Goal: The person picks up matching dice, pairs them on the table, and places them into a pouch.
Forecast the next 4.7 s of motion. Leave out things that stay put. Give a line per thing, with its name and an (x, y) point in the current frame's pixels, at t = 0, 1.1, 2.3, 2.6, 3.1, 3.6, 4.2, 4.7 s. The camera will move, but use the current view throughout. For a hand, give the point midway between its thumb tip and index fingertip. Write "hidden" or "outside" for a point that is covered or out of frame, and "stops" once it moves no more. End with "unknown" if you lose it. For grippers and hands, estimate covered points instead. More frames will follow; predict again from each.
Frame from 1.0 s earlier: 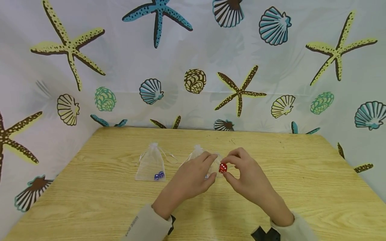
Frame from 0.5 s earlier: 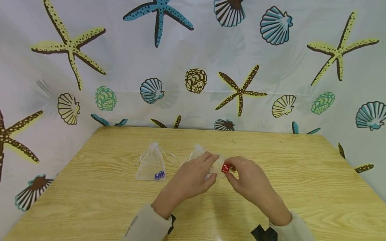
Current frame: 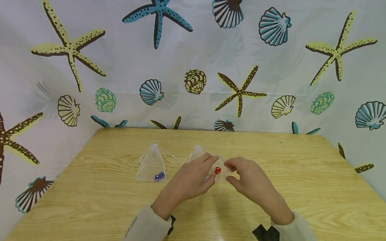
red die: (217, 171) (217, 171) (217, 171) (217, 171) (217, 171) (217, 171) (217, 171) (223, 177)
left hand: (205, 161) (205, 161) (200, 156) (201, 155) (195, 150) (189, 154) (183, 152) (178, 149)
right hand: (212, 167) (211, 160) (214, 165) (215, 162) (220, 156) (224, 154) (229, 155) (239, 152)

